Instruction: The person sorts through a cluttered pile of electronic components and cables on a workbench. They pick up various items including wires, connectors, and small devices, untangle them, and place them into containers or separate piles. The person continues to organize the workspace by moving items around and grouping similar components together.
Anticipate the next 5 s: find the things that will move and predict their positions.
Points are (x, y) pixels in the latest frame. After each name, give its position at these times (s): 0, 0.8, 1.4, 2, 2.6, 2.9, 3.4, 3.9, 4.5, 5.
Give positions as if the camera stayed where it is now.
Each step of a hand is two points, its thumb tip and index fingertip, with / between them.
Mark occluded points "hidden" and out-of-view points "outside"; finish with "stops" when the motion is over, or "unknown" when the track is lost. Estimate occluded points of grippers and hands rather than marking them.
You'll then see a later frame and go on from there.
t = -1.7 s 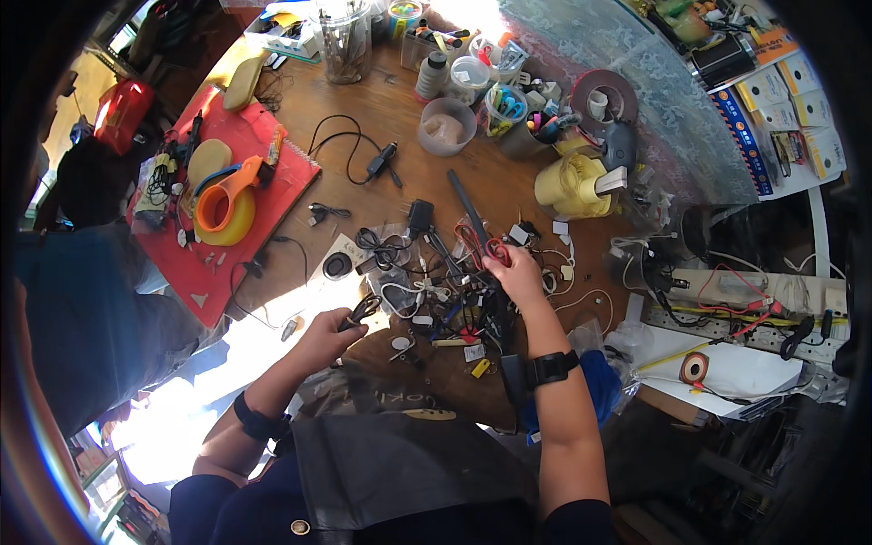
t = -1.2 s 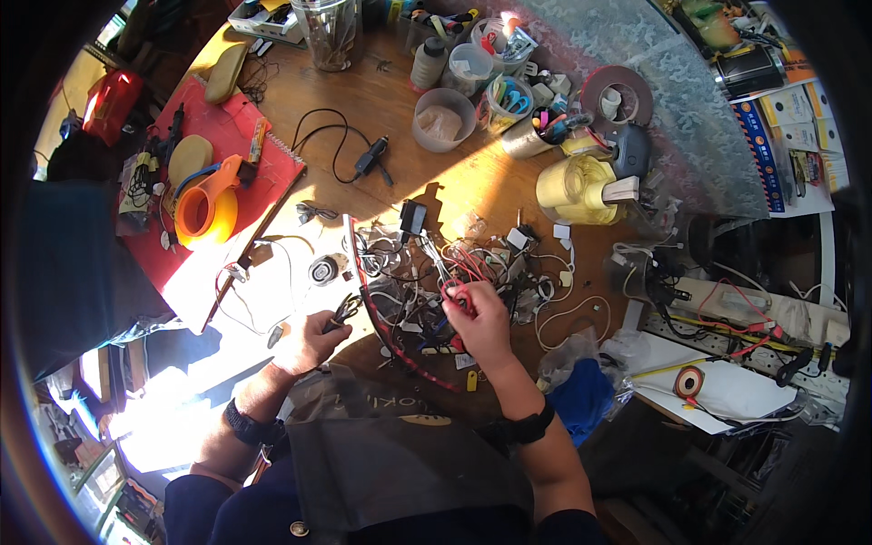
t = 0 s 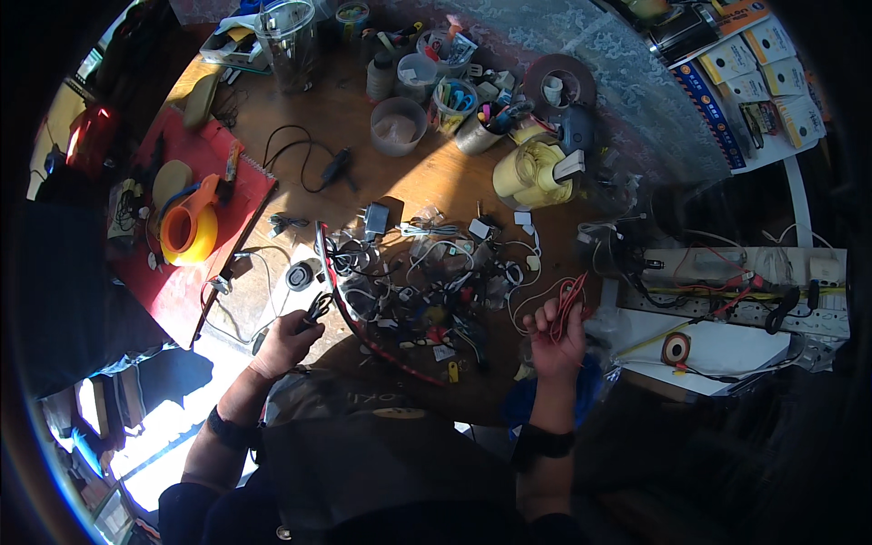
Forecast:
coiled black cable: (315, 311) (316, 308) (324, 303) (320, 301) (326, 294) (324, 292) (368, 298) (390, 322) (396, 334) (407, 328)
red and black wire bundle: (567, 302) (541, 295) (531, 308) stops
left hand: (323, 328)/(314, 337) (323, 322)/(316, 338) (330, 321)/(318, 338) (324, 322)/(318, 335) (320, 309)/(327, 330) (319, 303)/(328, 329) (354, 315)/(373, 327) (389, 352)/(392, 355) (379, 357)/(389, 361) (388, 340)/(393, 353)
right hand: (582, 305)/(563, 293) (532, 290)/(544, 281) (515, 250)/(516, 248) (512, 248)/(516, 247) (513, 239)/(518, 231) (516, 232)/(522, 231) (414, 313)/(409, 301) (399, 340)/(406, 339) (472, 329)/(470, 321) (395, 355)/(396, 354)

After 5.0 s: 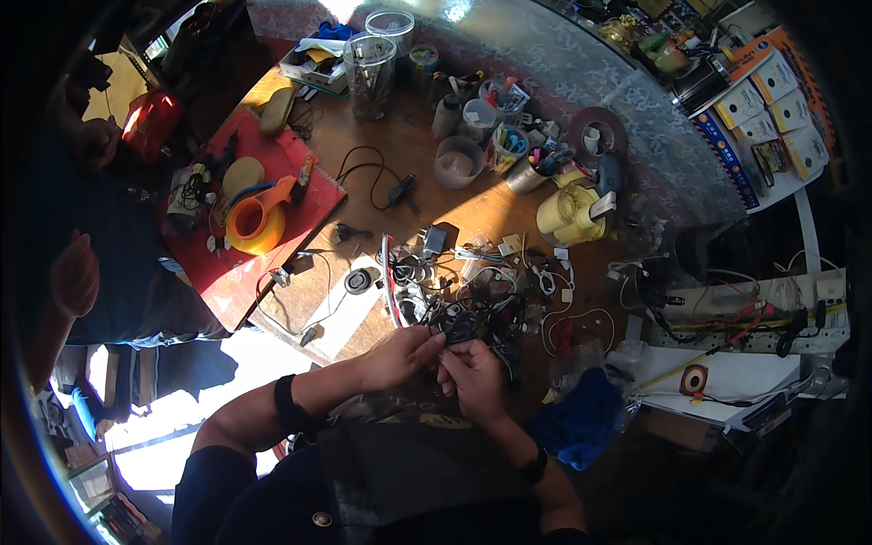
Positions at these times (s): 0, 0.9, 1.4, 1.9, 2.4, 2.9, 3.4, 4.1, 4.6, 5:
coiled black cable: (458, 331) (443, 354) (444, 361) (445, 367) (484, 288) (501, 345) (522, 351) (524, 349) (540, 351) (532, 336)
short black cable: hidden hidden hidden hidden hidden hidden (106, 237) (284, 228) (506, 340) (508, 322)
left hand: (442, 338)/(442, 353) (437, 362)/(442, 366) (441, 380)/(450, 379) (440, 367)/(446, 365) (475, 333)/(491, 299) (446, 389)/(467, 383) (215, 247)/(201, 235) (306, 259)/(312, 305) (495, 355)/(491, 351) (510, 347)/(521, 297)
right hand: (444, 354)/(444, 354) (444, 359)/(451, 357) (438, 380)/(443, 369) (452, 361)/(456, 357) (490, 303)/(482, 299) (492, 328)/(486, 341) (529, 339)/(522, 340) (541, 344)/(519, 341) (559, 352)/(542, 321) (503, 365)/(506, 341)

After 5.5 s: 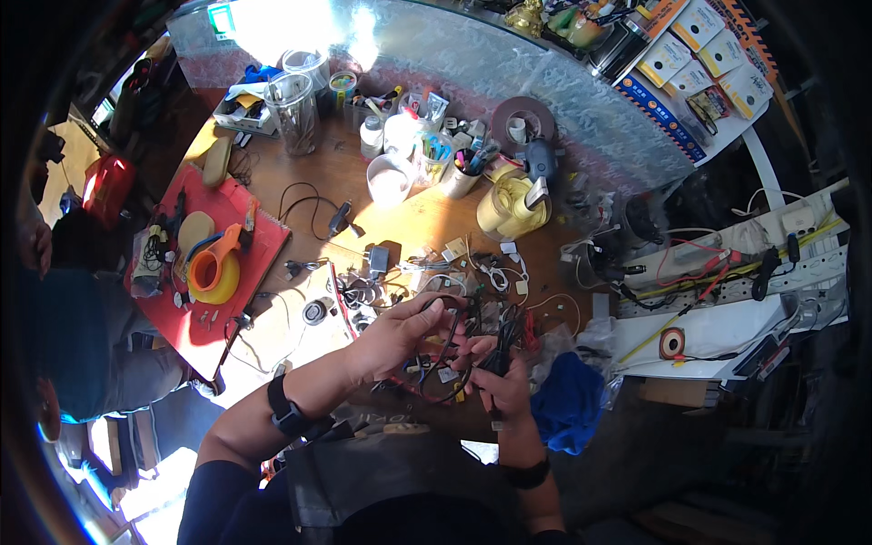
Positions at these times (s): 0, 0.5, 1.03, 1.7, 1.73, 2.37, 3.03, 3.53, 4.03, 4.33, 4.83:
coiled black cable: (501, 346) (479, 319) (479, 323) (644, 287) (641, 281) (619, 230) (608, 238) (585, 245) (591, 242) (582, 247) (596, 250)
short black cable: (444, 371) (471, 330) (474, 305) (646, 290) (643, 284) (622, 228) (611, 234) hidden hidden hidden hidden
left hand: (440, 304)/(462, 303) (463, 390)/(463, 309) (467, 305)/(482, 309) (583, 312)/(586, 287) (583, 305)/(587, 279) (584, 274)/(587, 253) (590, 277)/(591, 254) (591, 290)/(592, 266) (591, 292)/(589, 268) (590, 293)/(591, 269) (578, 275)/(583, 253)
right hand: (470, 366)/(473, 346) (450, 333)/(455, 318) (451, 350)/(469, 310) (635, 293)/(633, 286) (633, 286)/(632, 279) (615, 242)/(620, 237) (620, 250)/(614, 237) (598, 247)/(598, 247) (600, 254)/(600, 246) (590, 250)/(588, 244) (599, 248)/(599, 241)

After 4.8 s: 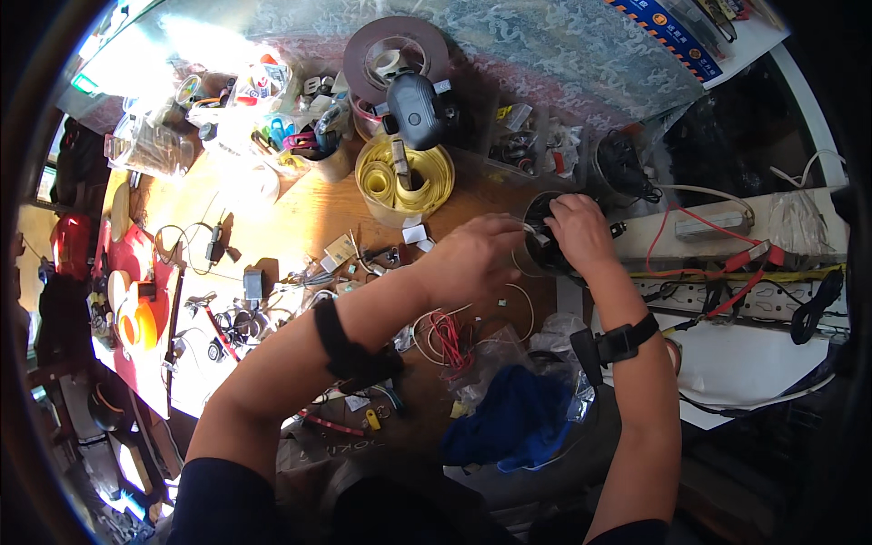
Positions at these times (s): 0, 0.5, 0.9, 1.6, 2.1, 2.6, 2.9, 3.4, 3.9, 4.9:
red and black wire bundle: (448, 339) (449, 335) (468, 366) (311, 410) (299, 409) (271, 396) (192, 376) (233, 404) (224, 404) (224, 433)
left hand: (506, 277)/(516, 240) (262, 384)/(267, 378) (281, 401)/(291, 388) (311, 410)/(324, 401) (312, 409)/(322, 397) (282, 405)/(294, 402) (212, 382)/(216, 396) (239, 407)/(234, 400) (237, 404)/(230, 398) (234, 418)/(226, 416)
right hand: (554, 219)/(554, 209) (446, 345)/(469, 334) (462, 365)/(462, 356) (315, 421)/(321, 389) (302, 417)/(310, 391) (281, 423)/(282, 390) (380, 394)/(385, 377) (427, 405)/(436, 397) (366, 463)/(368, 456) (331, 362)/(338, 357)

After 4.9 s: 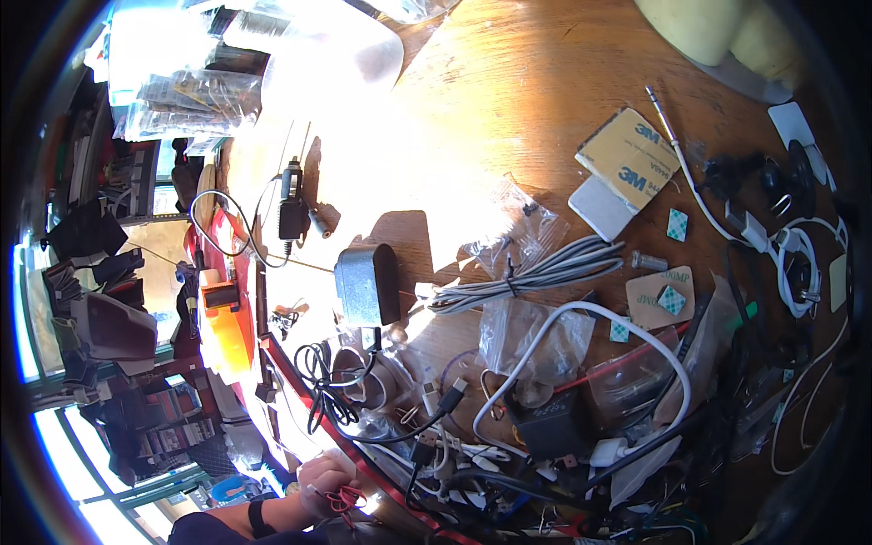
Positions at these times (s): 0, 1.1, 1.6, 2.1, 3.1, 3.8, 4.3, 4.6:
red and black wire bundle: (343, 500) (354, 485) (370, 473) (222, 529) (421, 480) (347, 495) (360, 476) (356, 501)
long red and gray strip: (347, 450) (347, 450) (347, 450) (347, 450) (519, 482) (438, 497) (388, 417) (383, 426)
left hand: (363, 484)/(348, 481) (370, 478)/(354, 475) (382, 472)/(355, 467) outside (415, 483)/(414, 471) (347, 524)/(404, 536) (346, 486)/(418, 524) (363, 528)/outside
right hand: (544, 375)/(555, 366) (564, 390)/(575, 379) (590, 443)/(603, 428) outside unknown

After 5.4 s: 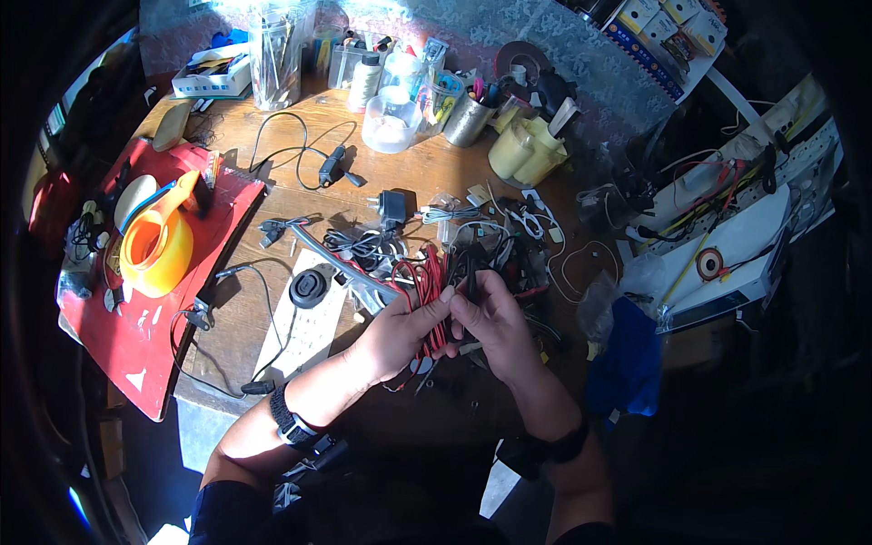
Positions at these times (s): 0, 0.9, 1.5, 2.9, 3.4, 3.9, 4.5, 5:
red and black wire bundle: (429, 289) (389, 272) (447, 311) (470, 373) (463, 352) (474, 384) (412, 295) (434, 326)
long red and gray strip: (381, 290) (416, 301) stops
black USB cable: (469, 277) (533, 287) (554, 313) (517, 326) (558, 326) (546, 327) (484, 341) (483, 338)
left hand: (444, 294)/(465, 306) (426, 275)/(441, 288) (477, 323)/(480, 313) (483, 383)/(479, 377) (482, 382)/(486, 377) (490, 421)/(496, 411) (447, 311)/(460, 315) (444, 304)/(466, 363)
right hand: (452, 298)/(457, 296) (511, 295)/(527, 277) (551, 362)/(531, 324) (533, 312)/(528, 287) (537, 317)/(557, 302) (533, 309)/(545, 308) (461, 337)/(469, 325) (460, 343)/(469, 322)

